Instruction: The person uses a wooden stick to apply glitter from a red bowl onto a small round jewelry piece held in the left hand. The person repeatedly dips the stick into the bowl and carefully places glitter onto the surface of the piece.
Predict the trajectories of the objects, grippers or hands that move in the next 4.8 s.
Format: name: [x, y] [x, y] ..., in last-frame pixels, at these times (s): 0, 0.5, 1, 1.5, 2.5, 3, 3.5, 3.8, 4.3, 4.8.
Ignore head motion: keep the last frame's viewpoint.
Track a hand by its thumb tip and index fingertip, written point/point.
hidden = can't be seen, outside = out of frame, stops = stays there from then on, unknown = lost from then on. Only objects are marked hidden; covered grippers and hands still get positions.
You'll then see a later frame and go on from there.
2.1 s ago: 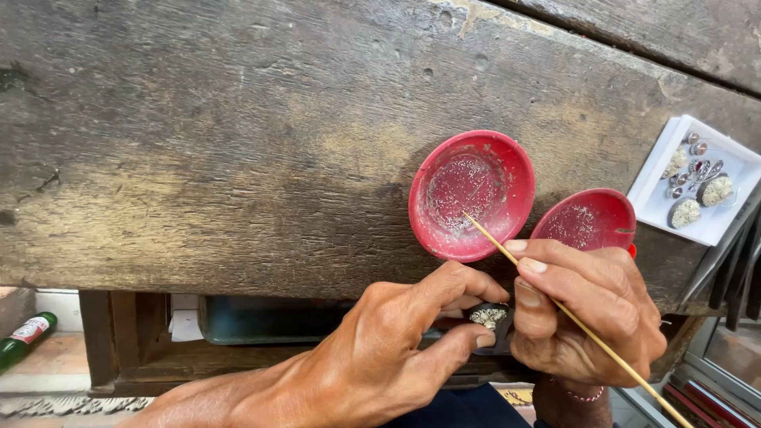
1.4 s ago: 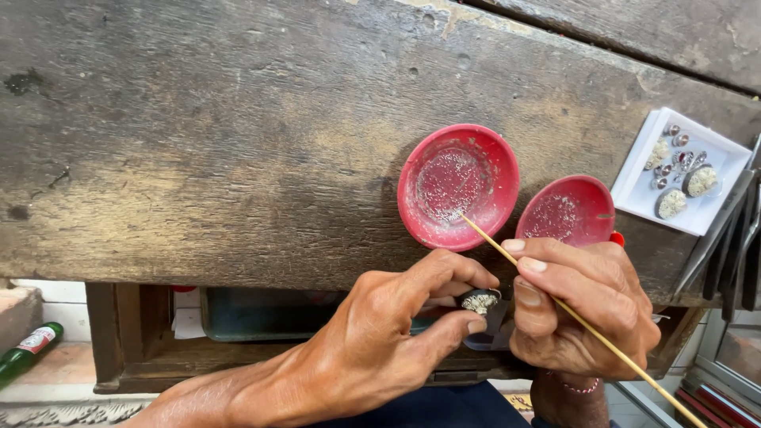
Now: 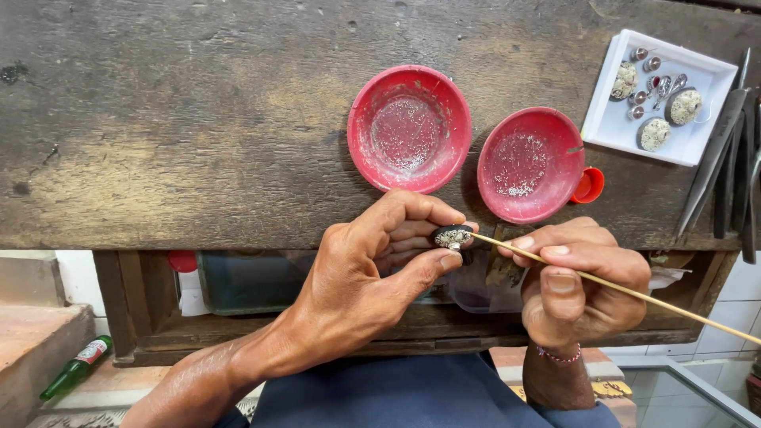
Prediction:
thin wooden stick: [612, 285] [607, 283] [606, 287] [606, 287] [606, 289] [604, 291] [601, 294] [610, 288] [558, 295] [539, 295]
round black and silver jewelry piece: [452, 237] [452, 237] [453, 237] [453, 236] [454, 236] [453, 237] [449, 237] [438, 238] [381, 193] [383, 193]
left hand: [456, 260]/[456, 225] [455, 260]/[458, 223] [455, 259]/[459, 226] [459, 259]/[460, 225] [456, 261]/[459, 224] [455, 260]/[458, 223] [451, 259]/[460, 209] [441, 263]/[451, 210] [391, 222]/[386, 168] [394, 226]/[387, 169]
right hand: [560, 263]/[557, 255] [556, 263]/[553, 255] [547, 265]/[556, 259] [547, 265]/[552, 260] [550, 266]/[557, 260] [546, 268]/[555, 262] [549, 271]/[560, 266] [574, 272]/[583, 266] [513, 254]/[514, 250] [489, 243]/[492, 241]

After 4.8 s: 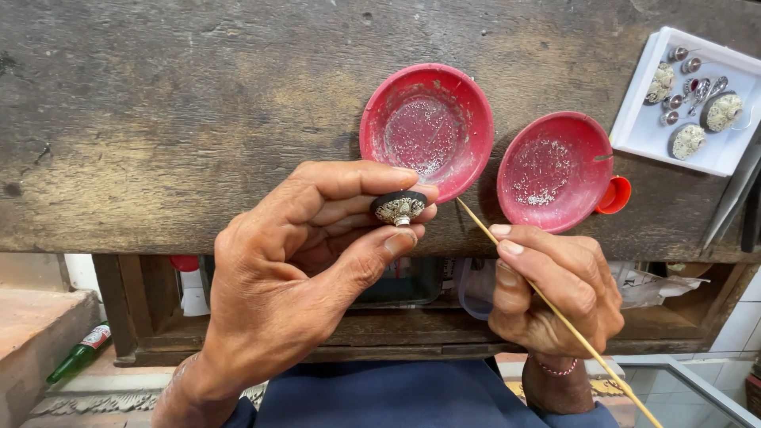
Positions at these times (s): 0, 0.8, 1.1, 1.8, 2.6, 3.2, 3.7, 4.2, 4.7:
thin wooden stick: [561, 317] [645, 339] [633, 340] [617, 331] [611, 332] [607, 331] [604, 336] [616, 322] [630, 304]
round black and silver jewelry piece: [400, 207] [470, 254] [473, 254] [471, 253] [470, 253] [469, 254] [469, 255] [472, 256] [480, 264]
left hand: [410, 243]/[405, 182] [477, 281]/[474, 246] [480, 280]/[472, 245] [480, 279]/[473, 243] [478, 279]/[471, 243] [478, 281]/[467, 244] [478, 283]/[469, 242] [480, 284]/[473, 245] [486, 290]/[499, 247]
right hand: [507, 257]/[511, 256] [597, 314]/[606, 302] [581, 311]/[593, 301] [564, 295]/[567, 289] [556, 301]/[561, 288] [556, 301]/[561, 288] [556, 307]/[563, 296] [573, 302]/[583, 288] [587, 289]/[585, 276]

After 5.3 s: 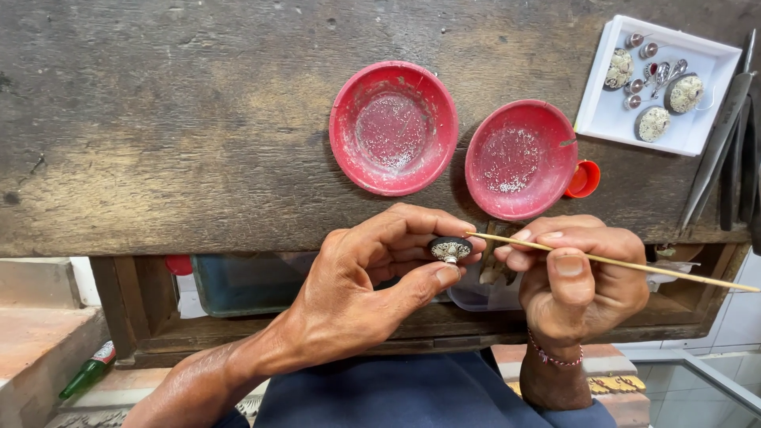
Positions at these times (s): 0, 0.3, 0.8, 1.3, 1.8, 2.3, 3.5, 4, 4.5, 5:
thin wooden stick: [612, 262] [615, 259] [607, 269] [604, 269] [602, 269] [602, 273] [604, 278] stops
left hand: [455, 273]/[468, 234] [456, 273]/[468, 234] [454, 266]/[461, 222] [454, 265]/[463, 223] [453, 265]/[464, 223] [452, 264]/[458, 224] [449, 265]/[459, 225] [448, 265]/[457, 226] [453, 269]/[450, 232] [459, 273]/[452, 232]
right hand: [568, 247]/[556, 241] [576, 245]/[565, 242] [565, 255]/[555, 248] [559, 251]/[550, 245] [560, 253]/[549, 249] [563, 258]/[555, 249] [557, 259]/[552, 253] [560, 261]/[552, 255] stops

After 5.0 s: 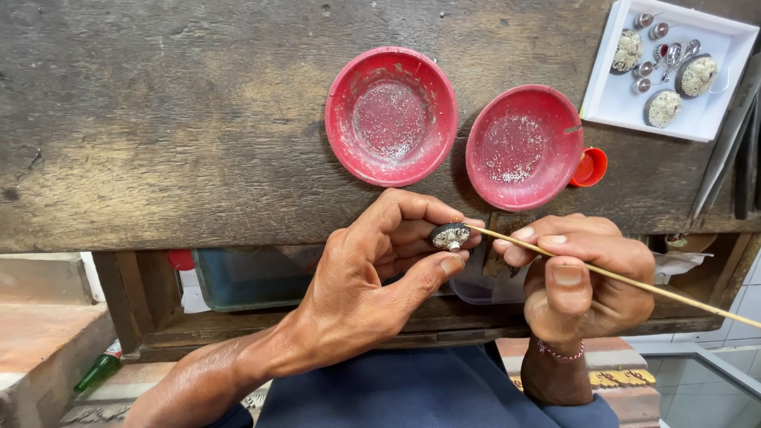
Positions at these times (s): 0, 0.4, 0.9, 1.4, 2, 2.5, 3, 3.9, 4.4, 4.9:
thin wooden stick: [611, 275] [610, 273] [605, 272] [602, 272] [601, 273] [600, 275] [604, 285] [601, 285] stops
right hand: [566, 256]/[558, 244] [563, 253]/[556, 241] [562, 253]/[552, 242] [558, 253]/[545, 241] [560, 256]/[546, 244] [560, 258]/[547, 246] [561, 269]/[559, 254] [559, 267]/[561, 251] [558, 267]/[558, 249] [552, 265]/[553, 248]

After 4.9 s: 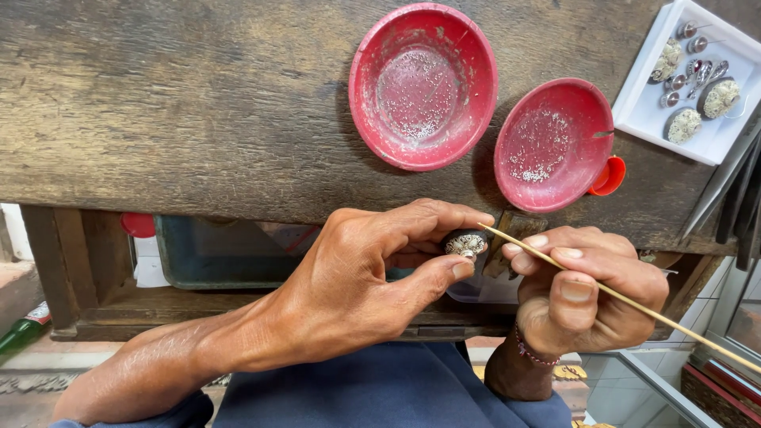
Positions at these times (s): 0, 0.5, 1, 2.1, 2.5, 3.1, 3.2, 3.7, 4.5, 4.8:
thin wooden stick: [618, 296] [615, 297] [616, 296] [617, 298] [639, 302] [722, 298] [725, 300] [662, 285] stops
round black and silver jewelry piece: [466, 244] [466, 244] [465, 246] [467, 247] [471, 242] [478, 232] [478, 234] [489, 255] [491, 264] [494, 264]
left hand: [467, 266]/[487, 221] [468, 266]/[489, 220] [466, 267]/[490, 226] [467, 268]/[490, 225] [471, 263]/[494, 222] [475, 260]/[499, 215] [476, 263]/[501, 216] [492, 287]/[518, 214] [486, 294]/[521, 230] [491, 295]/[520, 231]
right hand: [576, 271]/[572, 253] [576, 277]/[572, 259] [582, 278]/[577, 263] [580, 279]/[573, 266] [600, 278]/[597, 264] [686, 265]/[685, 253] [690, 267]/[693, 257] [619, 265]/[619, 251] [602, 254]/[587, 249] [605, 258]/[575, 255]

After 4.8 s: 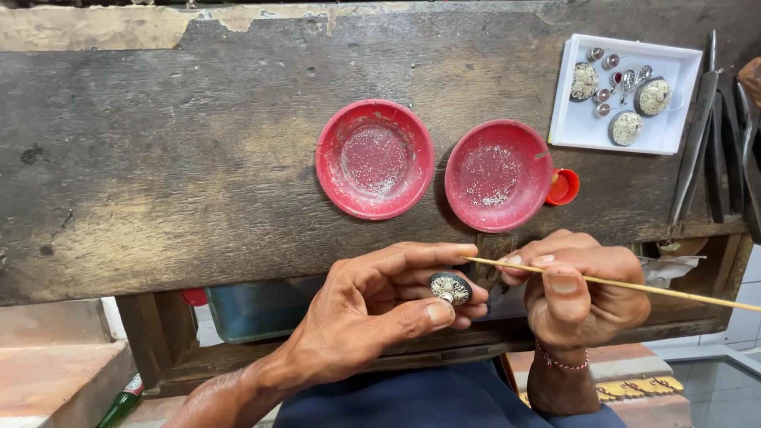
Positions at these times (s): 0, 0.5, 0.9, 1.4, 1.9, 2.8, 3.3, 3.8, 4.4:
thin wooden stick: [612, 283] [629, 294] [690, 278] [696, 260] [696, 260] [695, 251] [622, 286] [591, 305] [588, 309]
round black and silver jewelry piece: [449, 288] [445, 285] [443, 273] [439, 269] [437, 267] [439, 264] [434, 256] [427, 256] [428, 254]
left hand: [446, 314]/[471, 256] [444, 311]/[462, 255] [441, 299]/[452, 248] [439, 296]/[445, 245] [438, 293]/[442, 244] [442, 291]/[448, 244] [442, 281]/[445, 241] [437, 278]/[436, 240] [436, 277]/[436, 239]
right hand: [559, 265]/[541, 266] [588, 277]/[568, 275] [648, 242]/[646, 228] [639, 220]/[629, 213] [635, 217]/[625, 211] [654, 223]/[628, 215] [587, 275]/[588, 257] [533, 281]/[525, 268] [530, 282]/[522, 270]

